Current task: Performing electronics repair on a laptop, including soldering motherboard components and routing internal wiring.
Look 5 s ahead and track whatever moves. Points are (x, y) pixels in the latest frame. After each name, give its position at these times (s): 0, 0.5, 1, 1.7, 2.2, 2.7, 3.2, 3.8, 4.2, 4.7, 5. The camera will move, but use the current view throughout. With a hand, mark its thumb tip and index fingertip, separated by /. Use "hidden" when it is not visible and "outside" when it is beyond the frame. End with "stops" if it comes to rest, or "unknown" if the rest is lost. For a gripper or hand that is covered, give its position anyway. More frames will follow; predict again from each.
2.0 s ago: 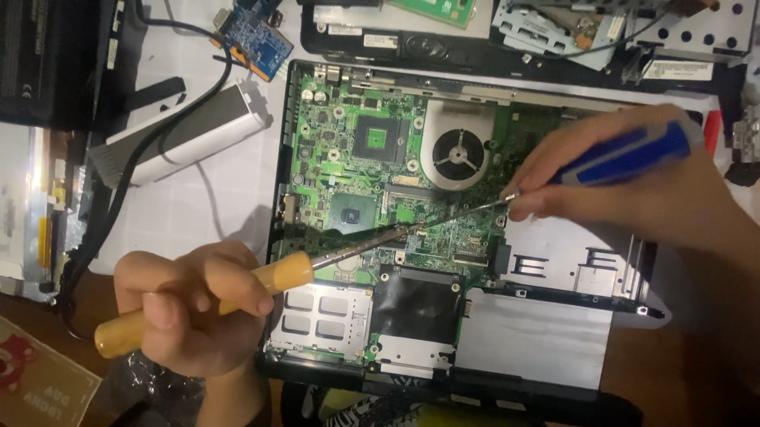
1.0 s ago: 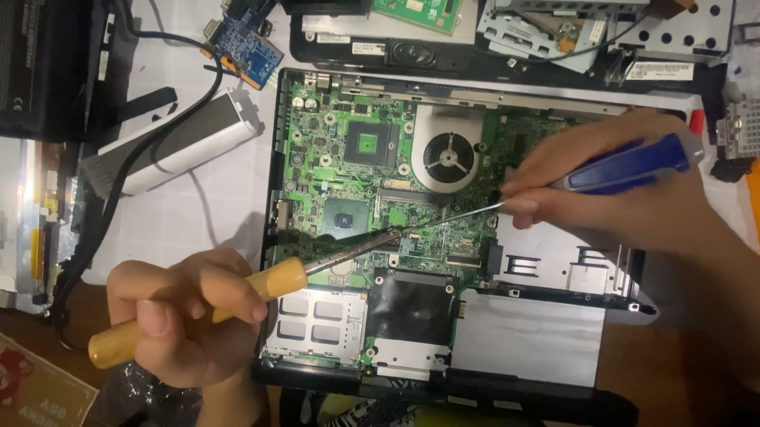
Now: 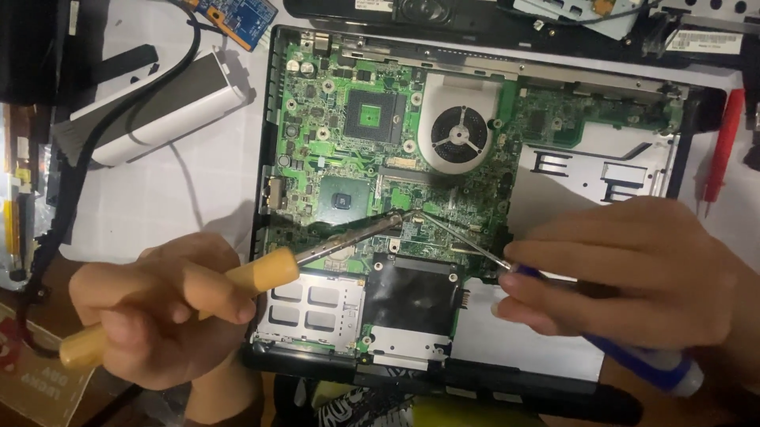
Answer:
soldering iron with yellow wooden handle: (267, 272) (274, 286) (261, 271) (256, 251) (253, 227) (266, 230) (281, 225) stops
blue-handled screwdriver: (549, 287) (552, 287) (592, 261) (590, 238) (588, 185) (594, 180) (577, 186) (574, 187) stops
left hand: (127, 308)/(163, 310) (167, 356)/(176, 351) (91, 312)/(155, 305) (109, 260)/(140, 284) (110, 200)/(167, 225) (107, 206)/(177, 228) (132, 189)/(202, 218) stops
right hand: (509, 314)/(510, 282) (512, 315)/(512, 279) (539, 264)/(533, 244) (565, 259)/(543, 256) (539, 178)/(536, 200) (583, 116)/(572, 164) (562, 130)/(558, 169) (563, 129)/(558, 168) (561, 132)/(556, 170) (561, 142)/(554, 169) (558, 132)/(557, 170)

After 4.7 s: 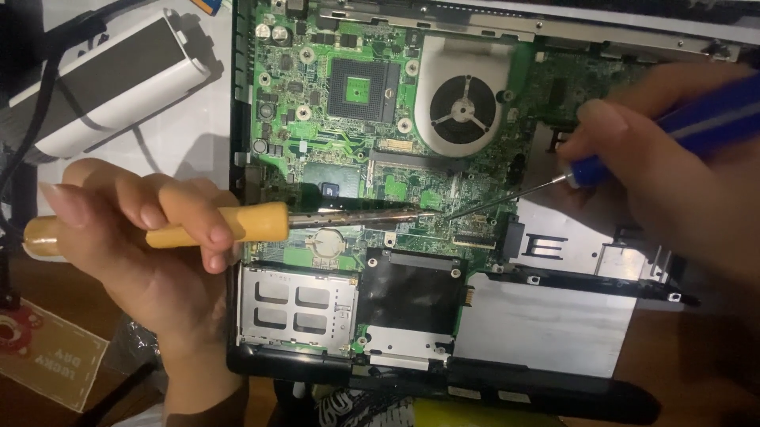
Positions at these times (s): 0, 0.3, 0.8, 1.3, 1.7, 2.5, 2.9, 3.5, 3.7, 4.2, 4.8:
left hand: (68, 192)/(160, 224) (63, 193)/(160, 224) (60, 196)/(160, 227) (60, 196)/(158, 228) (59, 196)/(161, 231) (62, 197)/(161, 231) (63, 195)/(163, 229) (55, 194)/(159, 227) (55, 199)/(160, 230) (51, 207)/(162, 230) (54, 211)/(163, 233)
right hand: (584, 117)/(572, 147) (580, 104)/(577, 148) (583, 110)/(581, 149) (579, 105)/(582, 147) (579, 98)/(573, 146) (578, 106)/(580, 148) (576, 103)/(581, 144) (573, 106)/(582, 150) (572, 107)/(586, 146) (574, 113)/(582, 150) (575, 113)/(579, 148)

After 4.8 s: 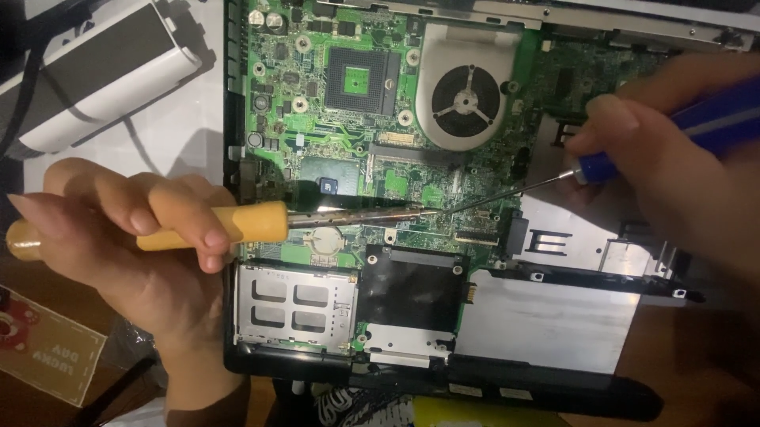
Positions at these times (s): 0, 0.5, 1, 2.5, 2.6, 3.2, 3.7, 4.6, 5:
soldering iron with yellow wooden handle: (255, 223) (256, 221) (255, 222) (252, 218) (251, 218) (247, 213) stops
blue-handled screwdriver: (597, 167) (596, 166) (605, 164) (597, 160) (597, 159) (596, 151) stops
left hand: (35, 209)/(154, 231) (37, 207)/(153, 229) (36, 206)/(147, 226) (32, 204)/(136, 218) (33, 204)/(135, 217) stops
right hand: (583, 104)/(586, 141) (581, 109)/(580, 143) (595, 93)/(595, 138) (584, 99)/(588, 137) (581, 95)/(586, 136) (586, 100)/(587, 133) (595, 102)/(591, 132) (609, 118)/(594, 120) (622, 130)/(595, 121)

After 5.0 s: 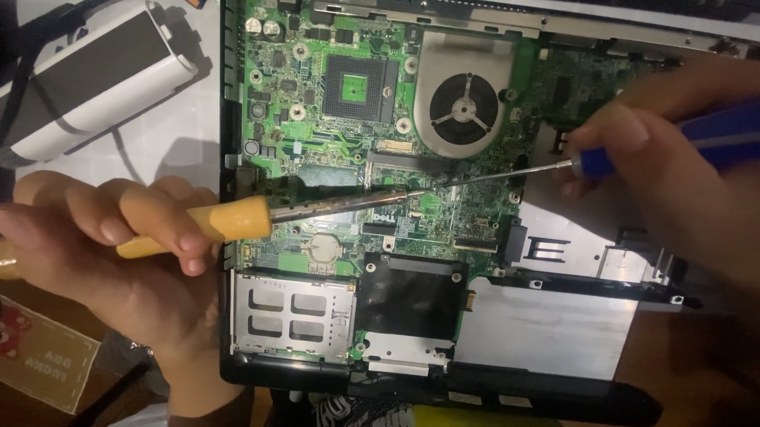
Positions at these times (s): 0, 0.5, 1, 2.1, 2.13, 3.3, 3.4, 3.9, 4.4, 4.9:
blue-handled screwdriver: (597, 161) (595, 164) (594, 153) (596, 152) (596, 152) (602, 145) (597, 148) stops
right hand: (618, 140)/(591, 130) (599, 130)/(581, 139) (581, 117)/(586, 126) (582, 113)/(571, 136) (583, 113)/(574, 134) (612, 127)/(607, 122) (587, 114)/(597, 129) (594, 112)/(596, 116) (587, 115)/(592, 124) (588, 117)/(598, 122)

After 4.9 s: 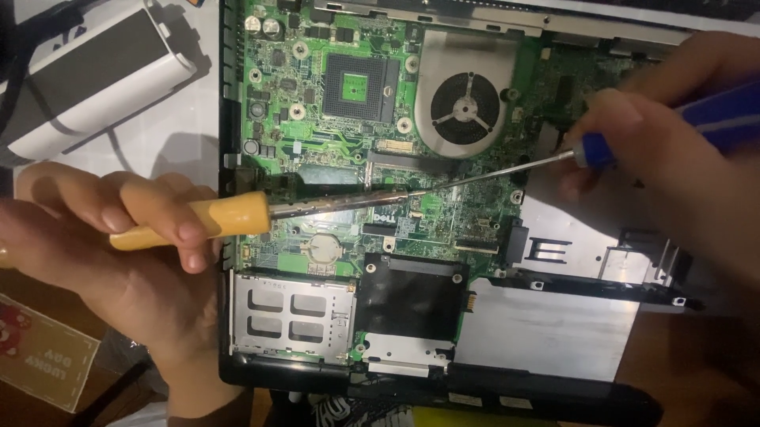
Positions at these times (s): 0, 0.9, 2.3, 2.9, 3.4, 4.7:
blue-handled screwdriver: (598, 148) (599, 144) (601, 149) (603, 145) (598, 141) (604, 171)
left hand: (8, 218)/(121, 215) (20, 214)/(129, 219) (34, 206)/(151, 230) (58, 207)/(129, 202) (54, 203)/(129, 216) (79, 192)/(154, 208)
right hand: (593, 115)/(602, 121) (590, 100)/(599, 120) (607, 126)/(591, 128) (599, 106)/(604, 128) (584, 88)/(602, 126) (594, 140)/(576, 191)

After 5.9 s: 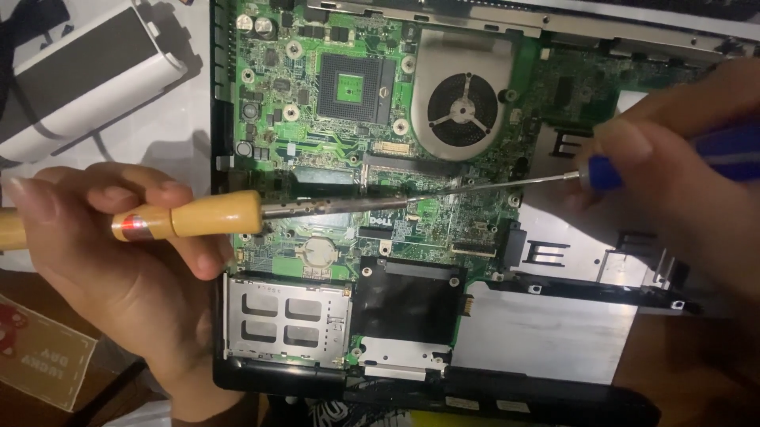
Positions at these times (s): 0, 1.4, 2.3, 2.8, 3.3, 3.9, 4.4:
soldering iron with yellow wooden handle: (228, 213) (232, 209) (233, 199) (225, 201) (182, 215) outside outside
blue-handled screwdriver: (604, 172) (612, 137) (628, 137) (630, 134) (647, 120) outside (615, 223)
left hand: (30, 189)/(130, 200) (45, 175)/(139, 199) (65, 150)/(150, 179) (50, 158)/(133, 177) outside/(41, 195) (109, 356)/(106, 313) outside
right hand: (593, 133)/(571, 192) (623, 80)/(632, 103) (652, 71)/(660, 79) (661, 58)/(667, 86) (705, 23)/(665, 87) unknown

